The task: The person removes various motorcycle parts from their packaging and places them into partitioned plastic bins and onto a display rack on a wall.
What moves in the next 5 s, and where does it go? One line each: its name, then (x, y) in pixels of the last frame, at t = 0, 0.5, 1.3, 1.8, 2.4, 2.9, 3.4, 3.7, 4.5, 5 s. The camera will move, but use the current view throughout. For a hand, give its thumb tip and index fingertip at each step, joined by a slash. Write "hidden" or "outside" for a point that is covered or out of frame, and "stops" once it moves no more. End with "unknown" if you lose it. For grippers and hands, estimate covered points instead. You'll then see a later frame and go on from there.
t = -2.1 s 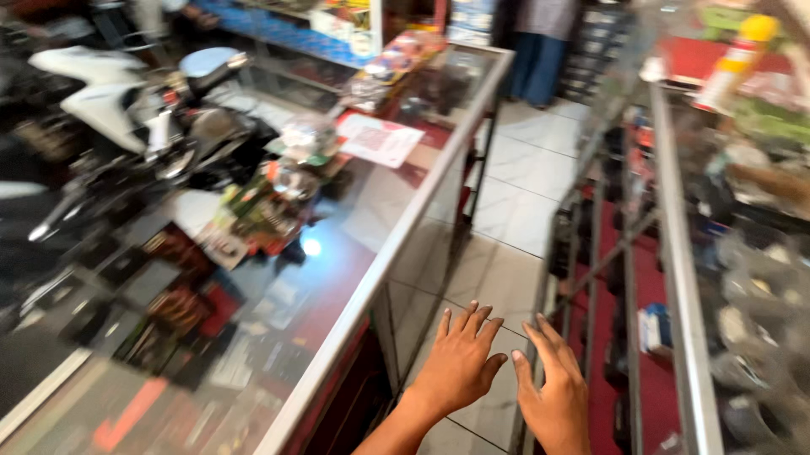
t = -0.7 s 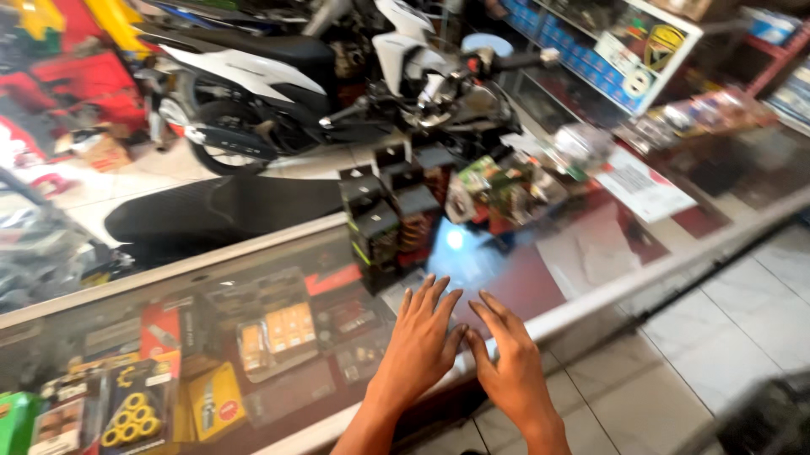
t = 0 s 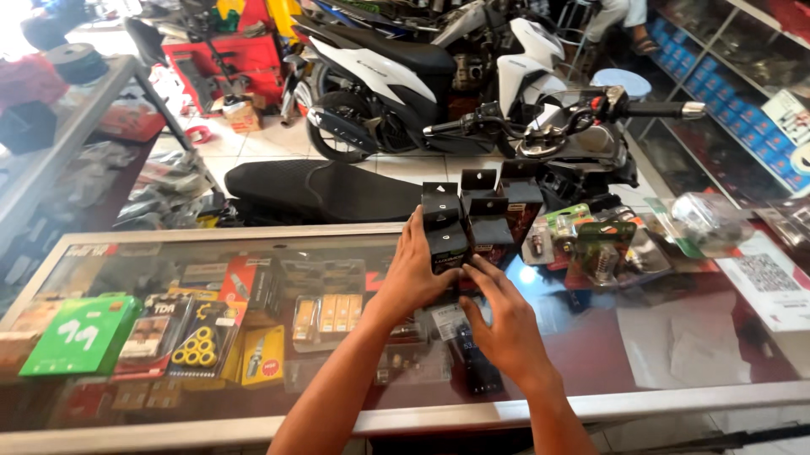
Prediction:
black and green Luximos box: (447, 246) (437, 248) (450, 279) (477, 311) (574, 428) outside outside outside hidden hidden
left hand: (461, 274)/(416, 205) (435, 263)/(403, 210) (434, 278)/(436, 265) (457, 303)/(465, 289) (567, 450)/(559, 384) outside outside outside unknown
right hand: (462, 298)/(468, 265) (457, 290)/(459, 254) (453, 297)/(455, 267) (474, 328)/(491, 287) (560, 448)/(596, 421) outside outside outside unknown

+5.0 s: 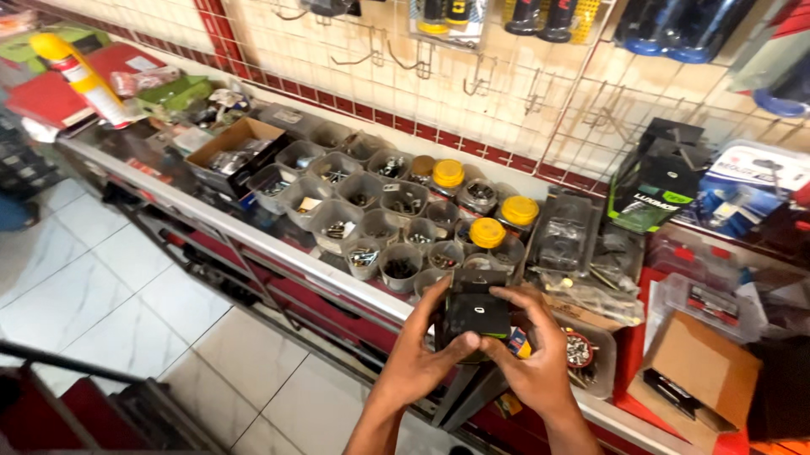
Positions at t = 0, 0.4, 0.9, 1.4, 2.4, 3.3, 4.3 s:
black and green Luximos box: (477, 318) (559, 292) (618, 228) (625, 199) (598, 152) (617, 147) (618, 142)
left hand: (480, 336)/(456, 278) (577, 308)/(564, 248) (684, 232)/(672, 171) (666, 185)/(662, 134) (611, 142)/(606, 99) (617, 160)/(624, 92) (615, 167)/(626, 88)
right hand: (475, 337)/(493, 290) (578, 299)/(594, 260) (672, 232)/(689, 199) (664, 191)/(689, 163) (644, 133)/(645, 114) (644, 132)/(644, 113) (637, 151)/(657, 122)

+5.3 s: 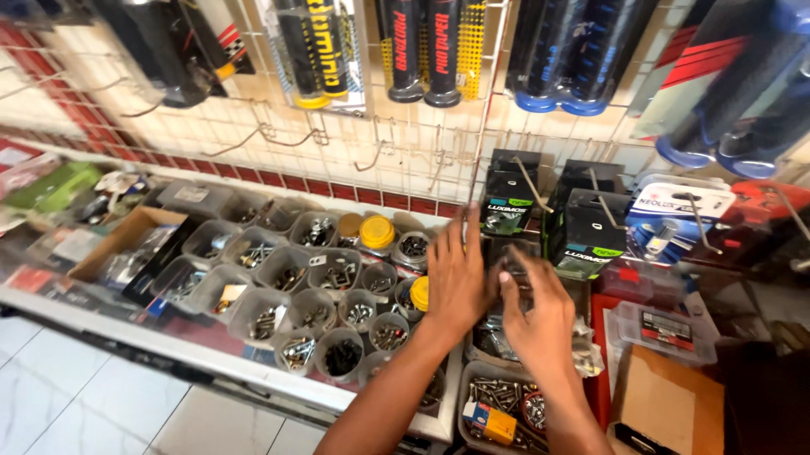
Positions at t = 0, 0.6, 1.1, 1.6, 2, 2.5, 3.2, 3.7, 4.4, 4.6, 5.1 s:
left hand: (498, 263)/(468, 204) (464, 355)/(436, 306) outside/(320, 440) outside outside outside unknown
right hand: (506, 275)/(512, 246) (470, 358)/(471, 324) outside/(353, 425) outside outside outside unknown

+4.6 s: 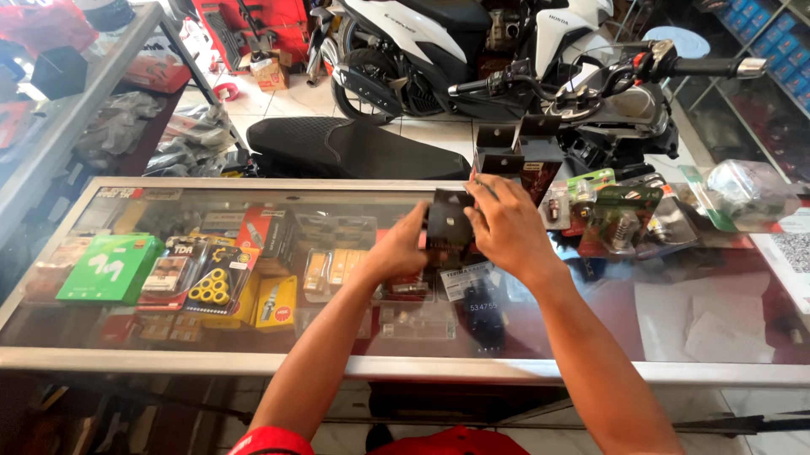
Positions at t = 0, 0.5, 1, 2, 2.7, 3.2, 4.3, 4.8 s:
black and green Luximos box: (449, 229) (442, 255) (452, 292) (533, 335) (724, 442) outside outside hidden
left hand: (444, 258)/(436, 209) (453, 288)/(436, 235) (449, 270)/(454, 273) (529, 305)/(540, 309) (710, 414)/(715, 405) outside outside unknown
right hand: (469, 210)/(468, 185) (452, 234)/(450, 206) (458, 272)/(460, 252) (545, 303)/(542, 296) (677, 450)/(785, 430) outside outside unknown

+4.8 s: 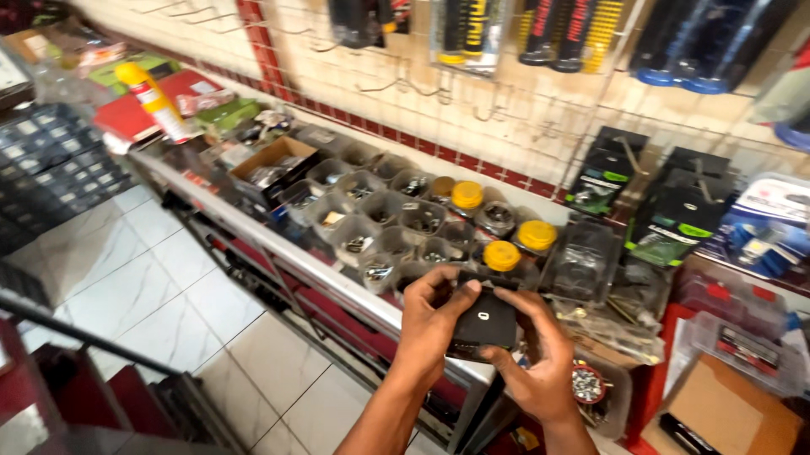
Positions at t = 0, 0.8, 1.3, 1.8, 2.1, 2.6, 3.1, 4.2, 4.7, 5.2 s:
black and green Luximos box: (482, 322) (638, 274) (641, 226) (635, 197) (639, 188) (637, 181) (634, 190) (630, 190) (638, 193) (640, 193)
left hand: (475, 283)/(474, 281) (669, 228)/(667, 228) (669, 168)/(671, 170) (647, 148)/(641, 150) (635, 156)/(613, 130) (632, 160)/(613, 132) (634, 165)/(602, 141) (633, 160)/(602, 146) (622, 153)/(612, 137) (642, 138)/(655, 133)
right hand: (479, 348)/(498, 293) (658, 287)/(690, 240) (671, 215)/(701, 186) (633, 206)/(693, 165) (632, 208)/(663, 167) (649, 202)/(646, 158) (615, 202)/(687, 155) (631, 179)/(679, 159) (598, 201)/(699, 163) (606, 198)/(676, 159)

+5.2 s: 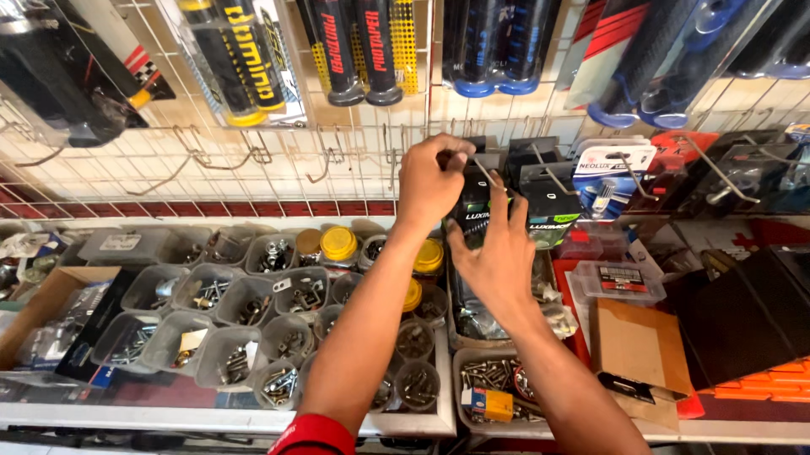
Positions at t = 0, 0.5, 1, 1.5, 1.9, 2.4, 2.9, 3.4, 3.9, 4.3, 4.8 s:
left hand: (460, 157)/(468, 149) (454, 179)/(466, 152) (460, 177)/(469, 161) (458, 175)/(442, 154) (499, 217)/(440, 160) (502, 220)/(447, 166) (501, 229)/(451, 172) (498, 233)/(451, 177) (496, 234)/(449, 180) (487, 234)/(449, 180) (485, 240)/(449, 180)
right hand: (454, 227)/(496, 173) (453, 231)/(490, 179) (449, 234)/(492, 175) (453, 247)/(516, 191) (529, 239)/(576, 200) (553, 231)/(582, 199) (656, 196)/(687, 177) (660, 191)/(692, 159) (667, 212)/(684, 202) (543, 236)/(566, 200) (531, 249)/(548, 226)

